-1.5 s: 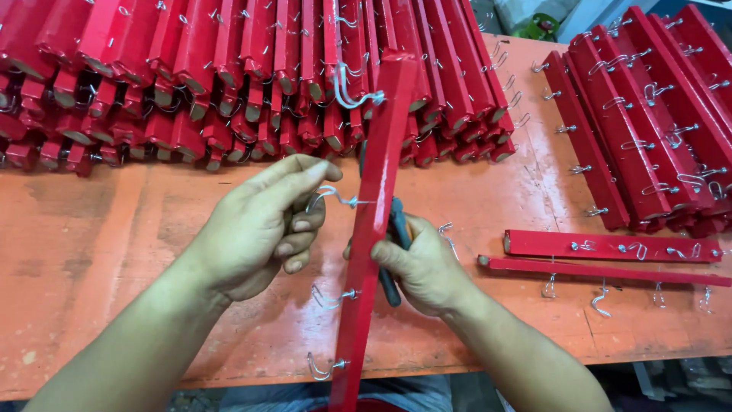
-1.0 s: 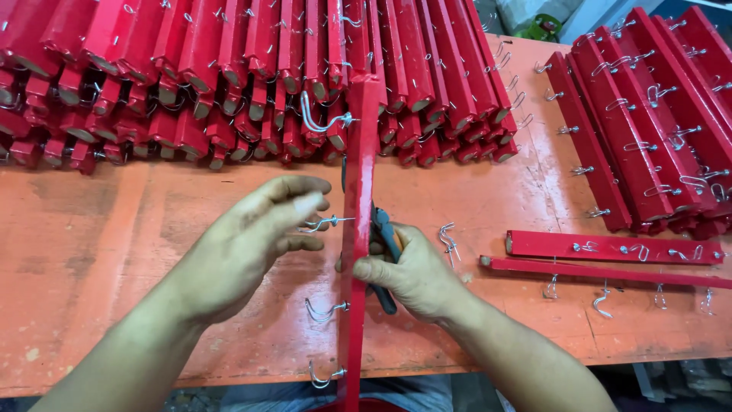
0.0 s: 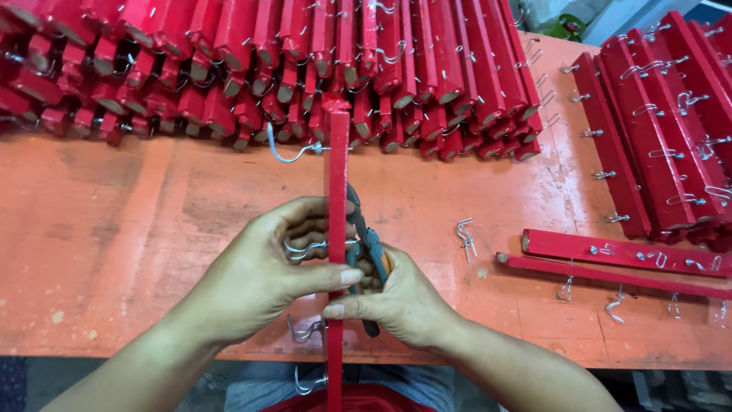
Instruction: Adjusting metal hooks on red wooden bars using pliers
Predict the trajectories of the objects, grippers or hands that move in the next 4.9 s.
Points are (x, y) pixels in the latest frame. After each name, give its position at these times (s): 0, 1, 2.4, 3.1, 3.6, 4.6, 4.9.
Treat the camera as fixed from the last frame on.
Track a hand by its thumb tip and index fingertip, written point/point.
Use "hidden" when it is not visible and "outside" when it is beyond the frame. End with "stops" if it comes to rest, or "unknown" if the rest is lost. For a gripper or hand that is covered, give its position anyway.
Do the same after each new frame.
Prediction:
red wooden bar with metal hooks: (336, 252) (305, 271) (340, 265) (340, 261) (340, 263) (323, 287) (320, 290)
pliers with blue and orange handles: (366, 250) (385, 273) (372, 257) (372, 257) (370, 261) (354, 279) (353, 287)
left hand: (357, 279)/(355, 214) (334, 288)/(315, 251) (328, 243)/(339, 204) (282, 116)/(293, 153) (276, 122)/(309, 127) (359, 216)/(328, 171) (339, 225)/(319, 188)
right hand: (328, 313)/(322, 264) (397, 286)/(400, 300) (340, 308)/(339, 249) (334, 310)/(345, 267) (334, 317)/(341, 267) (323, 345)/(320, 280) (320, 360)/(311, 287)

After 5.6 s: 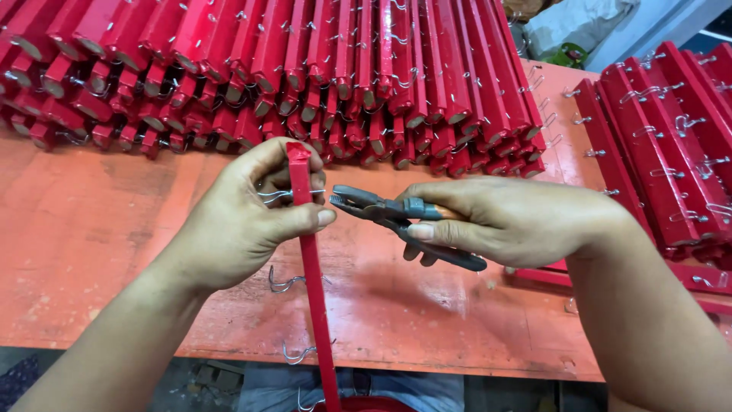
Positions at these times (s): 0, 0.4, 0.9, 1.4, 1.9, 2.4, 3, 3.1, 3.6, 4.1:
red wooden bar with metal hooks: (313, 277) (320, 274) (315, 267) (321, 264) (351, 239) (363, 232) (346, 236) (347, 238) (355, 252) (359, 247)
pliers with blue and orange handles: (400, 219) (398, 209) (356, 242) (365, 247) (388, 225) (406, 209) (392, 237) (390, 235) (398, 238) (398, 238)
left hand: (332, 214)/(318, 175) (341, 212)/(327, 172) (331, 200)/(315, 168) (322, 170)/(301, 118) (329, 147)/(311, 101) (373, 194)/(376, 210) (357, 215)/(352, 225) (358, 219)/(351, 229) (365, 237)/(356, 247) (369, 236)/(356, 249)
right hand: (415, 234)/(412, 253) (406, 220)/(424, 240) (371, 216)/(369, 284) (361, 260)/(340, 256) (357, 261)/(379, 262) (385, 215)/(383, 222) (384, 255)/(390, 225) (382, 250)/(390, 225) (413, 202)/(413, 197) (417, 196)/(414, 198)

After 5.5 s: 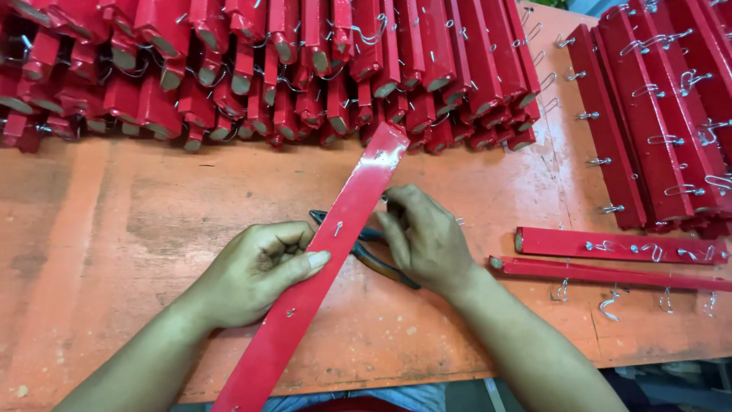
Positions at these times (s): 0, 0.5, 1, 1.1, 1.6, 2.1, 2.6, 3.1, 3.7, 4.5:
red wooden bar with metal hooks: (312, 272) (317, 273) (314, 274) (315, 271) (310, 273) (315, 271) (309, 274) (322, 270) (328, 270) (354, 150)
left hand: (325, 257)/(307, 275) (330, 260)/(308, 276) (326, 259)/(310, 277) (329, 259)/(311, 277) (325, 256)/(307, 278) (324, 256)/(310, 274) (325, 258)/(307, 280) (332, 260)/(317, 276) (338, 257)/(324, 276) (359, 33)/(353, 62)
right hand: (377, 211)/(381, 195) (391, 198)/(385, 213) (393, 207)/(384, 203) (391, 196)/(377, 214) (391, 210)/(386, 199) (389, 190)/(373, 215) (391, 209)/(382, 205) (392, 194)/(378, 210) (395, 186)/(385, 211) (365, 279)/(375, 211)

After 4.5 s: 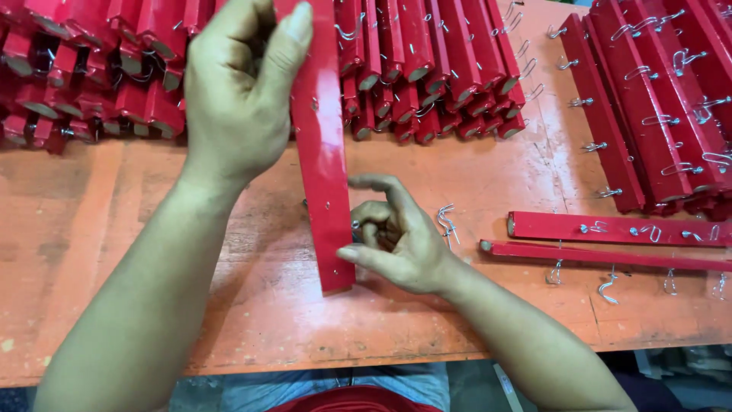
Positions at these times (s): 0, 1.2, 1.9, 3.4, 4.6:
left hand: (303, 14)/(305, 43) (316, 159)/(321, 160) (314, 150)/(321, 158) (320, 163)/(324, 165) (313, 158)/(320, 161)
right hand: (343, 252)/(352, 190) (347, 212)/(347, 234) (346, 213)/(355, 242) (346, 211)/(355, 234) (351, 213)/(346, 229)

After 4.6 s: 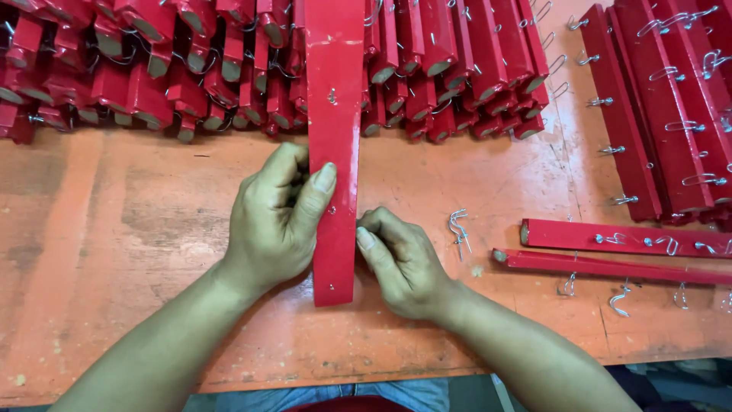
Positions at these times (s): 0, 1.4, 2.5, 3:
red wooden bar with metal hooks: (334, 126) (384, 71) outside outside
left hand: (326, 172)/(332, 173) (347, 171)/(347, 128) (351, 61)/outside (357, 54)/outside
right hand: (364, 230)/(357, 246) (399, 201)/(412, 207) outside outside

